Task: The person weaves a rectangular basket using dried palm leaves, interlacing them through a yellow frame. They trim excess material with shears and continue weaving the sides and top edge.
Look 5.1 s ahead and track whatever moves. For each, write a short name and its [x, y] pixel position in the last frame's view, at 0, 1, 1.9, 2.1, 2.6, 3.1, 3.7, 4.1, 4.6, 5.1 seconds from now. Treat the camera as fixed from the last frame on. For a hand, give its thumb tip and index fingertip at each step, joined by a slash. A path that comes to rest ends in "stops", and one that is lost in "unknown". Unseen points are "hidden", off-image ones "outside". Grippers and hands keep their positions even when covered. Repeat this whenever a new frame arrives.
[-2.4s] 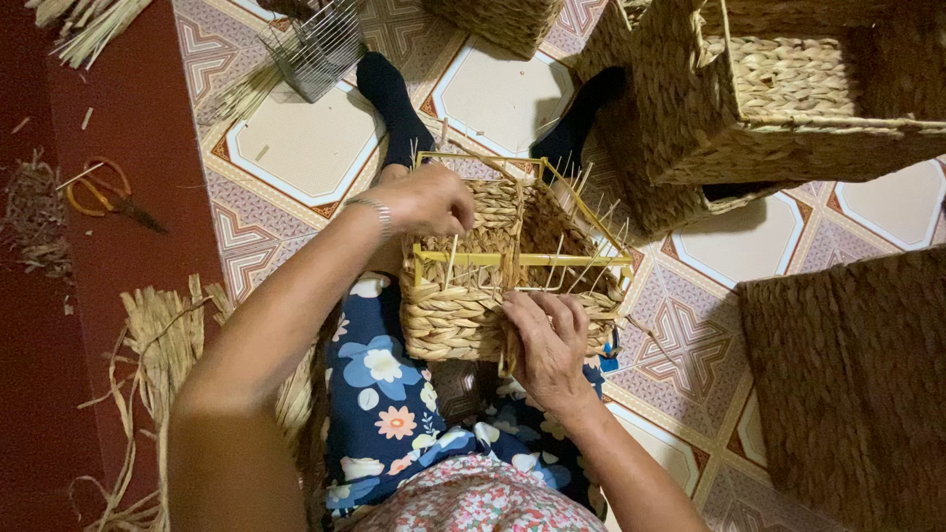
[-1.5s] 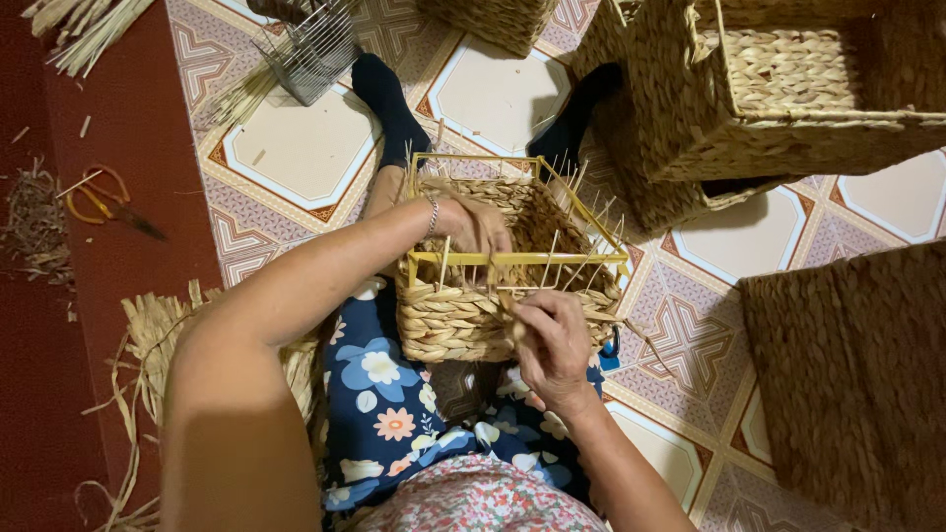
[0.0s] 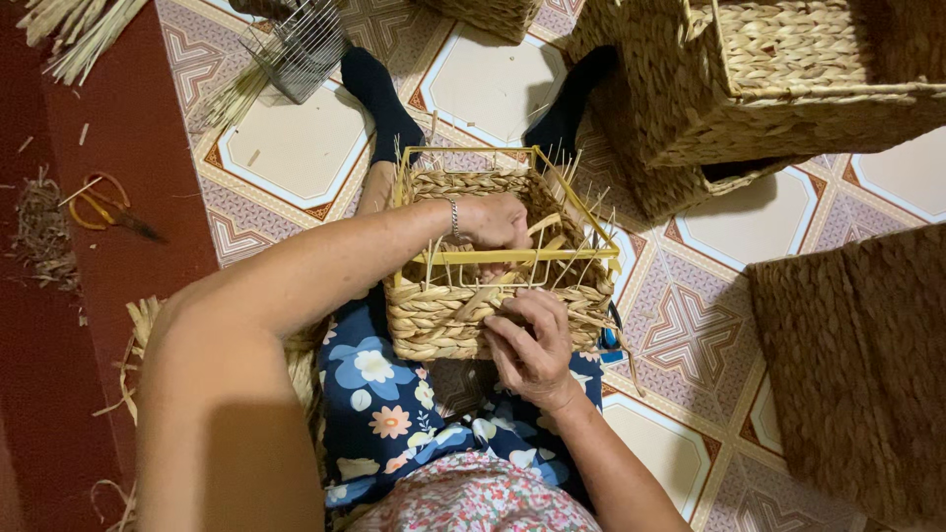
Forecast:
woven basket with yellow frame: [500, 259] [492, 267] [490, 244] [490, 243] [483, 247] [481, 235] [491, 238] stops
dried palm leaf strand: [500, 284] [519, 297] [526, 303] [525, 301] [534, 255] [500, 271] [556, 274] [541, 278] [517, 324] [568, 350]
left hand: [519, 248]/[512, 260] [526, 286]/[547, 285] [485, 306]/[499, 265] [497, 279]/[506, 262] [495, 277]/[507, 254] [495, 300]/[506, 283] [489, 272]/[489, 262] [499, 278]/[510, 266] [498, 272]/[515, 240] [506, 285]/[525, 251]
right hand: [489, 332]/[491, 318] [570, 298]/[572, 271] [550, 287]/[557, 296] [548, 308]/[557, 313] [556, 248]/[549, 243] [526, 312]/[499, 274] [607, 296]/[609, 286] [524, 328]/[555, 249] [526, 319]/[538, 277] [547, 305]/[546, 296]

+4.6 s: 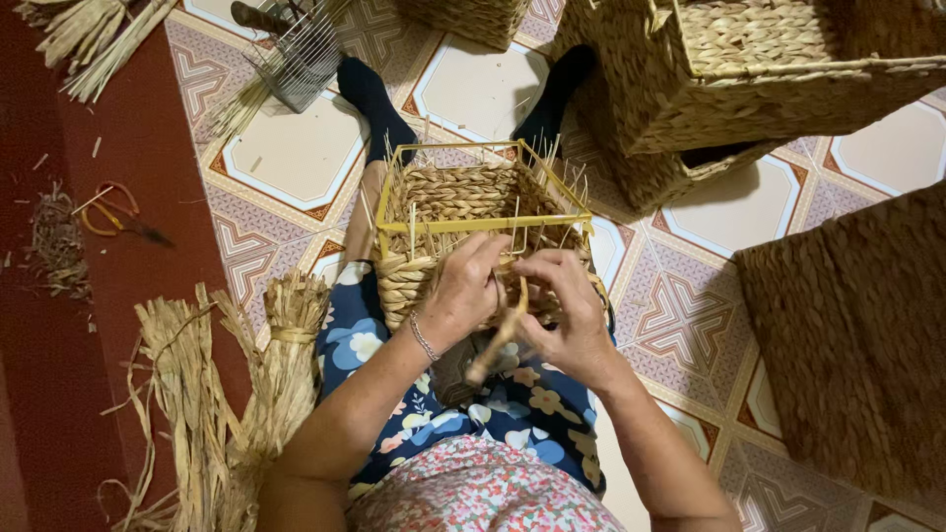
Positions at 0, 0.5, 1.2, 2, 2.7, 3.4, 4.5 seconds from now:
dried palm leaf strand: [510, 318] [559, 340] [545, 295] [559, 301] [562, 260] [551, 262] [575, 266]
left hand: [493, 271]/[507, 238] [500, 281]/[516, 248] [482, 287]/[491, 281] [518, 260]/[532, 242] [525, 279]/[528, 267] [514, 286]/[523, 275] [536, 285]/[558, 245]
right hand: [517, 311]/[527, 269] [535, 295]/[533, 285] [541, 256]/[557, 260] [555, 342]/[580, 306] [576, 262]/[594, 254] [568, 259]/[578, 252] [579, 296]/[579, 279]

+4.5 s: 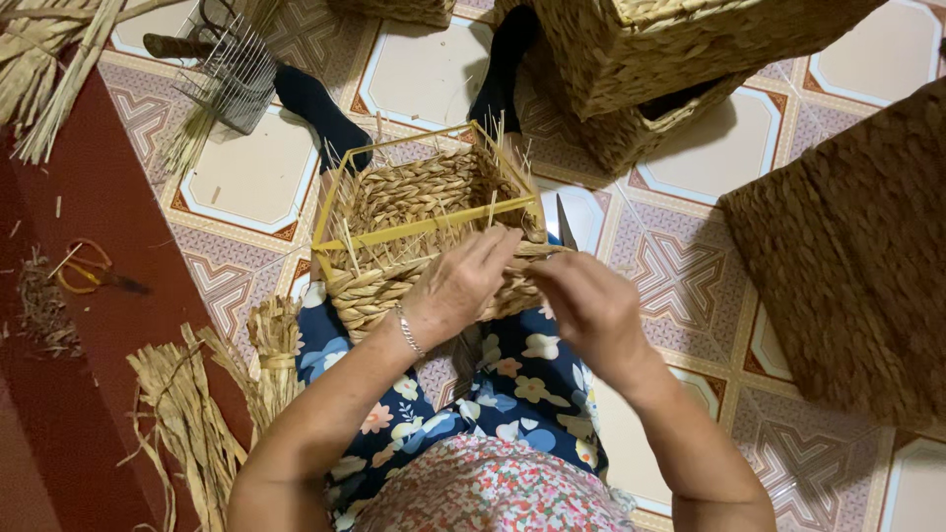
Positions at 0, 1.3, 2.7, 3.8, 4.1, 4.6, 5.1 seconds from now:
dried palm leaf strand: [532, 251] [509, 245] [524, 214] [532, 227] [526, 249] [537, 257] [529, 241]
left hand: [500, 276]/[513, 232] [493, 270]/[492, 256] [506, 241]/[494, 219] [512, 264]/[520, 234] [451, 282]/[463, 269] [537, 284]/[531, 242] [509, 260]/[513, 237]
right hand: [540, 283]/[534, 266] [526, 238]/[545, 234] [545, 251]/[546, 239] [539, 216]/[560, 215] [546, 225]/[564, 220] [554, 256]/[562, 252] [550, 265]/[547, 242]

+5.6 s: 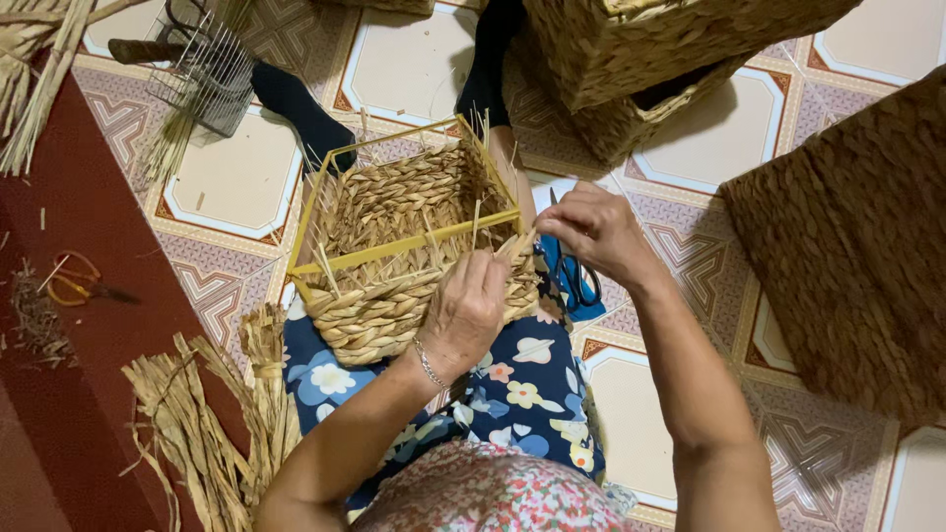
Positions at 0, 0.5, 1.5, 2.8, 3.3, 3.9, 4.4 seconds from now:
dried palm leaf strand: [520, 244] [514, 242] [508, 233] [494, 247] [509, 249] [503, 250] [511, 254]
left hand: [496, 277]/[501, 265] [503, 287]/[510, 265] [506, 237]/[498, 237] [470, 257]/[473, 250] [480, 278]/[481, 279] [469, 257]/[481, 248] [485, 260]/[484, 255]
right hand: [539, 224]/[541, 218] [519, 219]/[540, 185] [520, 239]/[522, 220] [521, 266]/[516, 255] [533, 259]/[535, 247] [525, 259]/[525, 251] [525, 259]/[527, 252]

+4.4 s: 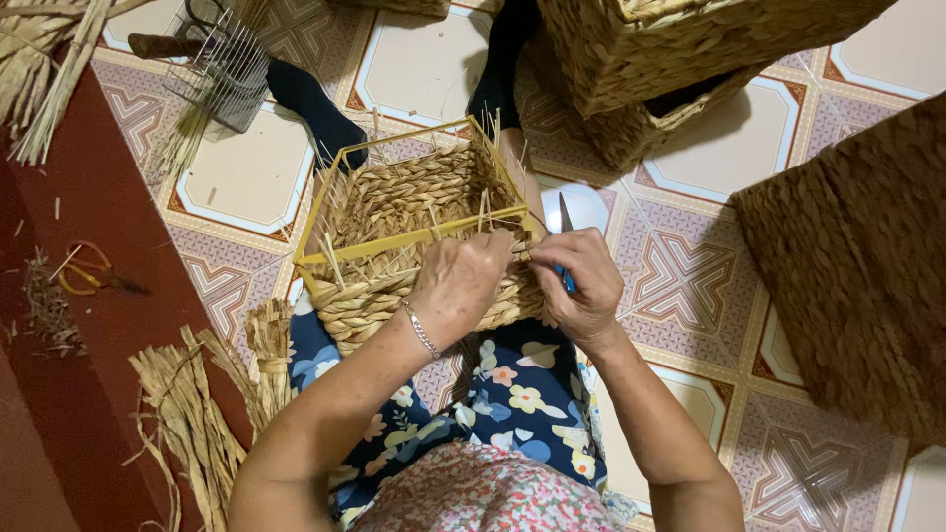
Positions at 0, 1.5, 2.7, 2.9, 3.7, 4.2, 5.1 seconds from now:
woven basket with yellow frame: [418, 241] [417, 239] [420, 242] [416, 244] [419, 243] [410, 260] [398, 256]
large black-handled shears: [566, 222] [566, 222] [566, 222] hidden hidden hidden [585, 257]
dried palm leaf strand: [520, 253] [507, 246] [502, 243] [498, 245] hidden hidden hidden
left hand: [494, 258]/[493, 252] [489, 268]/[484, 256] [473, 277]/[490, 263] [474, 278]/[485, 258] [336, 292]/[315, 273] [316, 296]/[252, 270] [336, 274]/[334, 259]
right hand: [535, 258]/[537, 251] [517, 250]/[542, 223] [506, 233]/[517, 233] [507, 234]/[514, 226] [533, 214]/[520, 198] [562, 209]/[547, 198] [583, 283]/[598, 264]

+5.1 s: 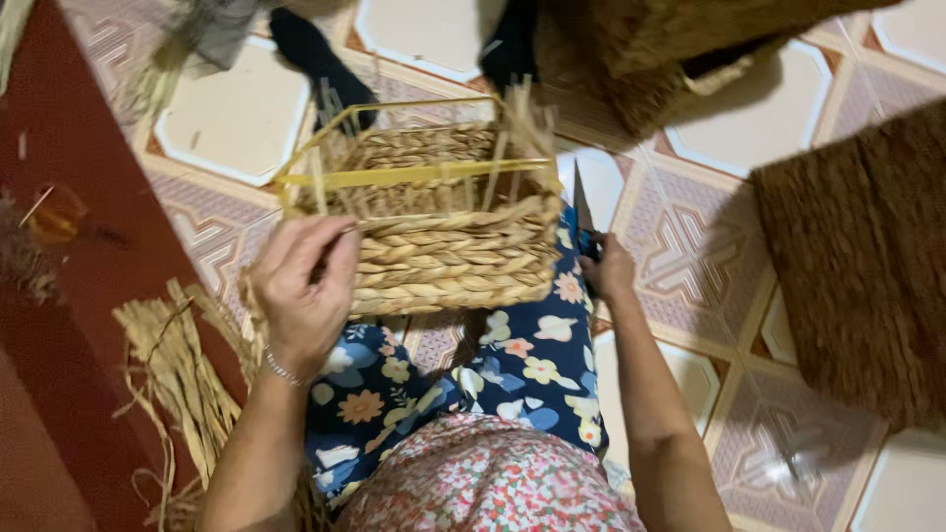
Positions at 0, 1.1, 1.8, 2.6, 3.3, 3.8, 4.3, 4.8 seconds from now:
woven basket with yellow frame: [421, 214] [380, 231] [384, 233] [395, 233] [392, 228] [399, 230] [401, 231] [410, 227]
large black-handled shears: [588, 229] [511, 276] [538, 270] [480, 267] [502, 260] [542, 266] [589, 301] [549, 268]
left hand: [351, 230]/[350, 213] [363, 219]/[360, 216] [317, 206]/[318, 209] [330, 299]/[283, 260] stops
right hand: [582, 256]/[598, 238] [551, 314]/[527, 251] [573, 312]/[564, 243] [514, 305]/[500, 230] [515, 296]/[542, 251] [544, 301]/[568, 274] [602, 358]/[618, 300] [543, 320]/[575, 246]

